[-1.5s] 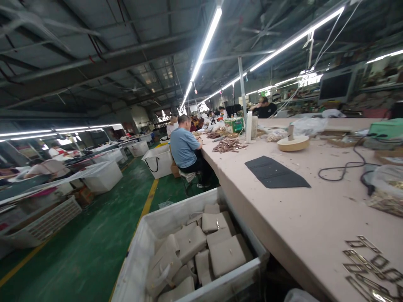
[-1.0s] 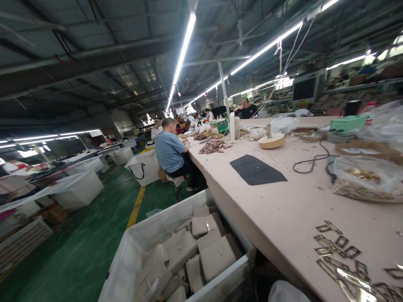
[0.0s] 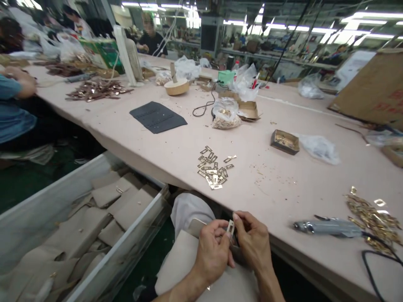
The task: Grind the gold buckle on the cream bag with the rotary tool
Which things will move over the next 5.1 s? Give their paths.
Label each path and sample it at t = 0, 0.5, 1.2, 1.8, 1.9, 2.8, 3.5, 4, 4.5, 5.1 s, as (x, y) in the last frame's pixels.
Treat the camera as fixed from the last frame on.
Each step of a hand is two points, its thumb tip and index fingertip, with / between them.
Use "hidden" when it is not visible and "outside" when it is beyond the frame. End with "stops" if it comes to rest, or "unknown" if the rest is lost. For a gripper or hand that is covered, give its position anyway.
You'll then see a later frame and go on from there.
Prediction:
cream bag: (186, 264) (184, 271) (212, 292) (213, 296) (212, 297) (212, 301) outside outside outside (227, 287)
gold buckle backing plate: hidden hidden (235, 222) (230, 225) (230, 226) (231, 226) (231, 232) (234, 234) stops
left hand: (234, 230)/(231, 227) (226, 230)/(227, 227) (229, 227)/(236, 227) (229, 228)/(240, 228) (229, 228)/(240, 229) (229, 229)/(239, 225) (235, 238)/(239, 232) (236, 240)/(240, 236) (236, 234)/(239, 235) (241, 233)/(240, 237)
right hand: (235, 215)/(234, 215) (217, 188)/(212, 186) (237, 219)/(237, 212) (234, 222)/(234, 217) (234, 222)/(234, 217) (235, 224)/(232, 218) (235, 224)/(233, 220) (237, 227)/(235, 223) (240, 232)/(236, 225) (240, 228)/(237, 228)

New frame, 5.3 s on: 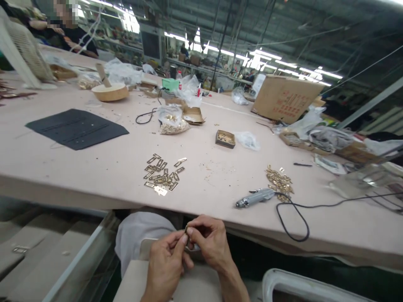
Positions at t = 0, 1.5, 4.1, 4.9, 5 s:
cream bag: (189, 284) (185, 272) hidden (198, 264) (190, 285)
grey corded rotary tool: (256, 198) (261, 192) hidden (269, 182) (268, 183)
left hand: (190, 234)/(191, 239) (182, 239)/(185, 238) unknown
right hand: (189, 230)/(187, 231) (256, 189)/(257, 188) unknown

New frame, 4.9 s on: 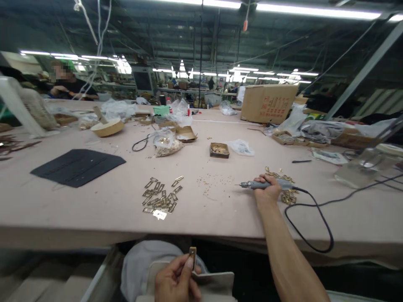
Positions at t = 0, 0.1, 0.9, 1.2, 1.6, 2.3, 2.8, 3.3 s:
cream bag: (205, 289) outside outside outside outside outside outside outside
grey corded rotary tool: (268, 185) (267, 186) (236, 226) (238, 228) (237, 231) (237, 235) (231, 235) (214, 233)
left hand: (196, 254)/(199, 263) (195, 255)/(200, 268) (193, 246)/(198, 259) (192, 244)/(199, 260) (191, 245)/(198, 261) (191, 246)/(198, 263) (193, 248)/(199, 263) (196, 253)/(200, 266)
right hand: (269, 173)/(272, 180) (267, 178)/(270, 182) (229, 224)/(230, 217) (229, 226)/(230, 219) (228, 228)/(228, 222) (226, 231)/(228, 225) (215, 228)/(217, 226) (192, 231)/(198, 234)

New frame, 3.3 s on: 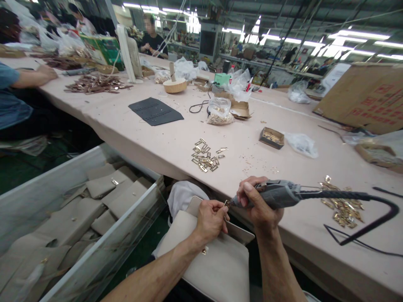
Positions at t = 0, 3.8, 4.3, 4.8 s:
grey corded rotary tool: (268, 195) (320, 181) (320, 180) (327, 184)
right hand: (246, 186)/(250, 190) (328, 172)/(328, 176) (327, 172)/(326, 175) (338, 175)/(337, 179)

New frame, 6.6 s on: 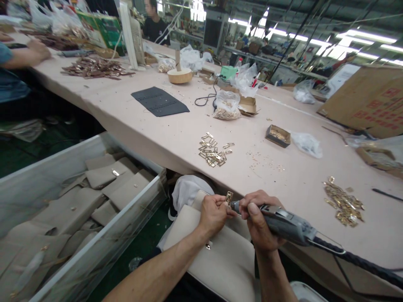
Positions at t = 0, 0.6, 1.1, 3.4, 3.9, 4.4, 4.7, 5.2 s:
cream bag: (217, 256) (215, 255) (217, 258) (230, 244) (227, 249) (225, 253) (230, 260) (227, 268)
gold buckle: (229, 198) (229, 198) (227, 204) (234, 198) (232, 199) (232, 198) (235, 208) (236, 230)
gold buckle backing plate: (229, 198) (229, 198) hidden (234, 198) (232, 199) (232, 198) (235, 208) hidden
grey corded rotary tool: (277, 220) (260, 198) (255, 202) hidden (333, 202) stops
left hand: (230, 203)/(234, 204) (230, 205)/(236, 206) (232, 205)/(234, 212) (238, 203)/(234, 199) (236, 204)/(231, 200) (233, 205)/(229, 200) (237, 211)/(233, 204) (235, 220)/(242, 224)
right hand: (251, 207)/(253, 206) (238, 197)/(238, 198) (233, 205)/(234, 206) unknown

